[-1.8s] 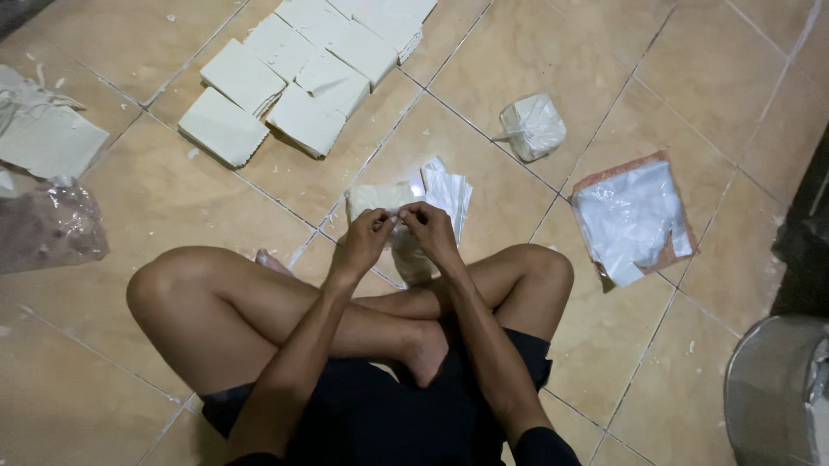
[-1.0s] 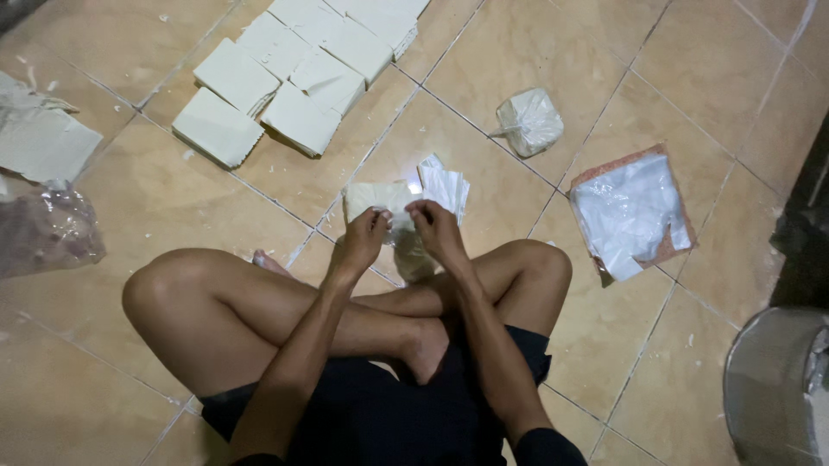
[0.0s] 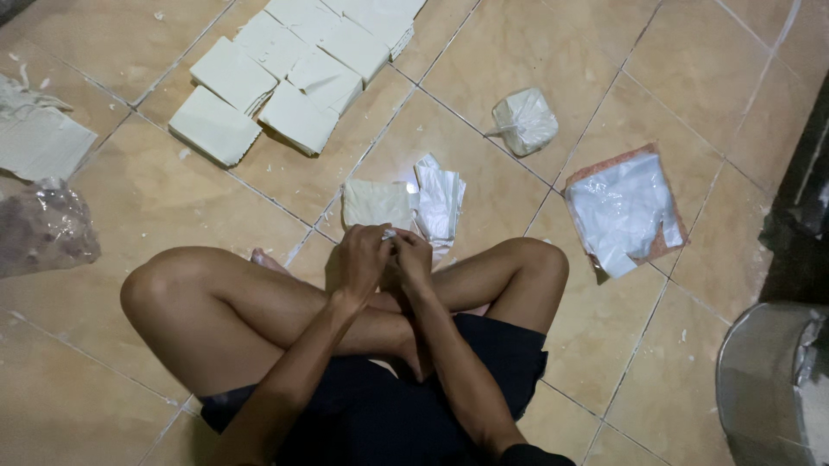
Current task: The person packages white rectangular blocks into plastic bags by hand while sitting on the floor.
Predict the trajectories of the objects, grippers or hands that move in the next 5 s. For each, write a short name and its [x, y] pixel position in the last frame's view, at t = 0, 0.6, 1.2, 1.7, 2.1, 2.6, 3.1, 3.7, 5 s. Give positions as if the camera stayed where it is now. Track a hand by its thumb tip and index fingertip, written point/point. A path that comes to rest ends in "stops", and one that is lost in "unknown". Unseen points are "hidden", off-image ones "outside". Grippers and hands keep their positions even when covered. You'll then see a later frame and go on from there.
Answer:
white block wrapped in plastic: [377, 206] [376, 207] [373, 205] [376, 206] [381, 208] [374, 209] [386, 206] [461, 185] [535, 114]
left hand: [388, 251]/[389, 238] [401, 271]/[393, 234] [383, 241]/[382, 240] [387, 245]/[383, 245] [384, 241]/[377, 244] [381, 219]/[352, 219] [399, 224]/[362, 209] [445, 220]/[422, 186] [406, 241]/[397, 213]
right hand: [392, 240]/[392, 238] [388, 237]/[385, 239] [388, 237]/[385, 241] [392, 240]/[391, 236] [404, 238]/[404, 241] [395, 209]/[413, 215] [397, 216]/[408, 224] [463, 183]/[461, 188] [439, 228]/[456, 226]

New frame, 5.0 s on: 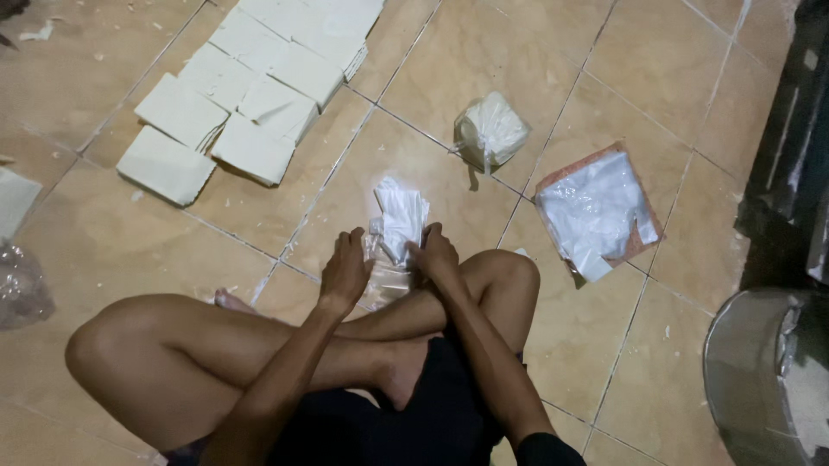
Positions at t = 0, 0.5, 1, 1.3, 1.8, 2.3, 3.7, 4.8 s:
bunch of white handled plastic bags: [402, 223] [442, 207] [453, 206] stops
clear plastic bag: [383, 280] [366, 245] [370, 252] [380, 252] [366, 244] [371, 250] [356, 269] [379, 263]
left hand: [373, 268]/[362, 240] [334, 245]/[340, 231] [375, 243]/[384, 237] [391, 243]/[386, 249] [366, 232]/[370, 229] [372, 231]/[382, 242] [375, 236]/[371, 257] [385, 252]/[381, 244]
right hand: [408, 250]/[426, 246] [465, 222]/[469, 220] [376, 241]/[405, 218] [391, 238]/[401, 247] [393, 238]/[399, 257] [409, 228]/[410, 253] [387, 229]/[390, 246] [397, 238]/[400, 242]

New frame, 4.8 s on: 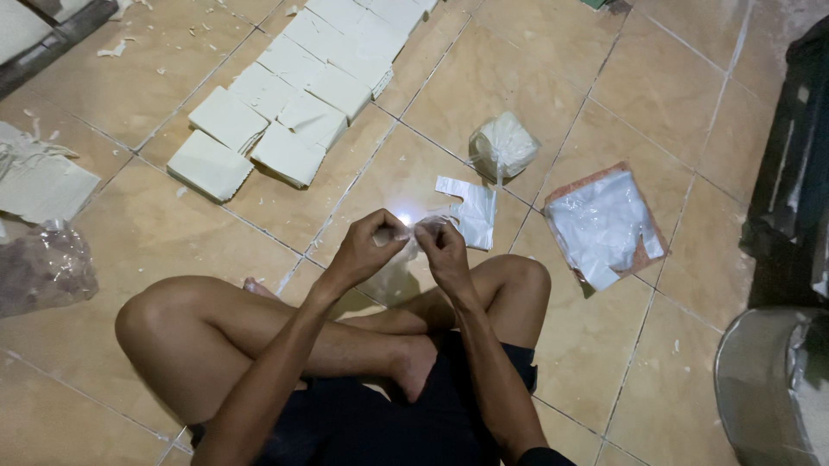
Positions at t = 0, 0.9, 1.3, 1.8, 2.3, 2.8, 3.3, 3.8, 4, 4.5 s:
clear plastic bag: [409, 243] [370, 254] [368, 247] [366, 251] [368, 237] [363, 229] [358, 233] [340, 203] [306, 204] [208, 169]
left hand: [411, 243]/[407, 237] [402, 253]/[400, 254] [408, 258]/[393, 260] [386, 248]/[378, 260] [367, 251]/[372, 245] [375, 231]/[375, 220] [345, 243]/[352, 224] [344, 241]/[340, 233] [316, 198]/[305, 207] [289, 160]/[284, 190]
right hand: [420, 234]/[422, 239] [422, 231]/[420, 225] [407, 249]/[403, 250] [412, 241]/[411, 244] [433, 226]/[428, 236] [391, 256]/[425, 214] [419, 249]/[428, 222] [409, 240]/[409, 227] [375, 264]/[383, 248] [334, 172]/[340, 161]

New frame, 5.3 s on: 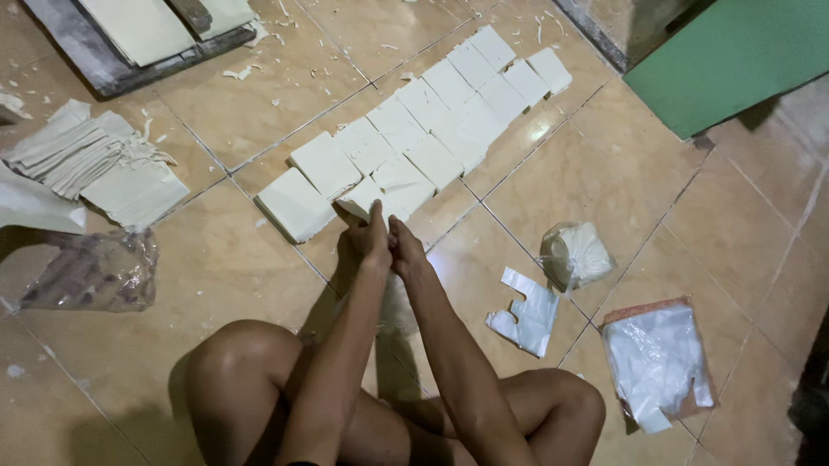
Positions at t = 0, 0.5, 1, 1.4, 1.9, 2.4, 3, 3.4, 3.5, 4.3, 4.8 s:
clear plastic bag: [395, 311] [395, 311] [395, 311] [395, 311] [399, 312] [471, 355] [491, 392] [492, 417] [480, 417] [488, 387] [468, 367]
white rectangular block: [369, 205] [376, 229] [449, 303] [454, 305] [454, 344] [448, 344] [447, 328] [425, 313] [420, 312] [418, 307] [428, 296]
left hand: [388, 208]/[386, 232] [378, 225]/[338, 227] [460, 325]/[454, 309] [452, 320]/[435, 300] [378, 329]/[370, 326] [414, 355]/[425, 339] [446, 387]/[447, 378] [468, 429]/[455, 421] [471, 417]/[459, 399] [478, 392]/[460, 350] [421, 384]/[419, 383]
right hand: [388, 213]/[385, 222] [424, 227]/[401, 247] [484, 287]/[444, 268] [464, 301]/[442, 297] [455, 337]/[450, 334] [434, 351]/[427, 337] [455, 328]/[451, 317] [431, 310]/[431, 302] [422, 332]/[423, 315] [433, 306]/[437, 310] [436, 297]/[455, 313]

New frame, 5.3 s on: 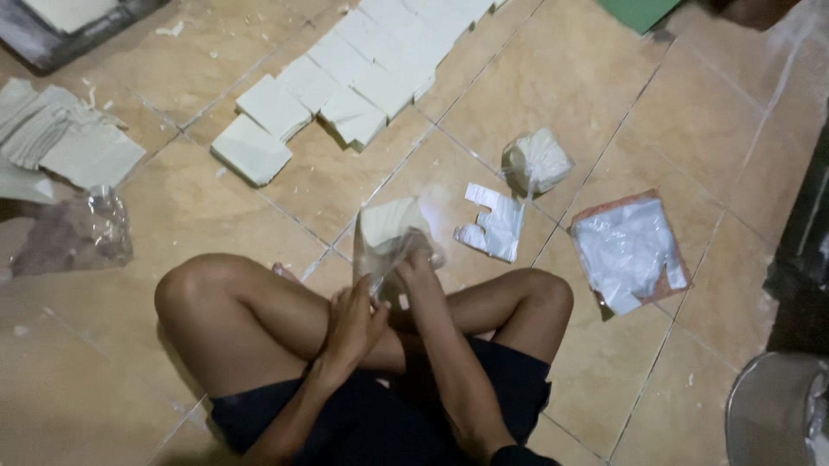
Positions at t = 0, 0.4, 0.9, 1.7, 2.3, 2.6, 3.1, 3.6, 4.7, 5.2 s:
white rectangular block: [391, 224] [390, 233] [390, 233] [394, 238] stops
left hand: [388, 309]/[374, 285] [366, 298]/[359, 299] [352, 286]/[343, 284] [406, 246]/[416, 248] [396, 247]/[404, 239] [393, 247]/[400, 233] [408, 253]/[408, 244] [412, 246]/[413, 245] [407, 252]/[407, 261] [400, 252]/[403, 252]
right hand: [408, 229]/[413, 239] [424, 275]/[430, 292] [435, 282]/[442, 284] [407, 264]/[409, 273] [424, 242]/[416, 247] [417, 248]/[415, 234] [404, 249]/[407, 244] [413, 243]/[415, 241] [410, 260]/[411, 246] [418, 253]/[413, 257]

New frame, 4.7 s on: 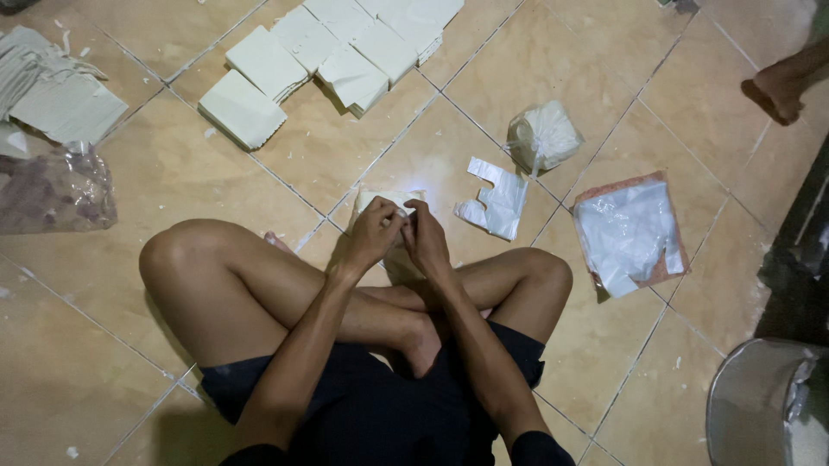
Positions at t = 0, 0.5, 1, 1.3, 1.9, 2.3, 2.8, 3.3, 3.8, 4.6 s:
left hand: [403, 223]/[403, 232] [396, 223]/[399, 223] [394, 264]/[390, 260] [392, 259]/[386, 256] [385, 270]/[387, 266] [399, 260]/[398, 255] [399, 230]/[407, 215] [414, 234]/[414, 231] [413, 230]/[413, 226] [408, 223]/[407, 237]
right hand: [406, 231]/[407, 217] [414, 225]/[409, 229] [417, 213]/[414, 221] [409, 239]/[410, 231] [418, 210]/[418, 213] [428, 210]/[425, 212] [415, 223]/[415, 223] [411, 214]/[410, 211] [413, 232]/[411, 228] [429, 228]/[426, 223]

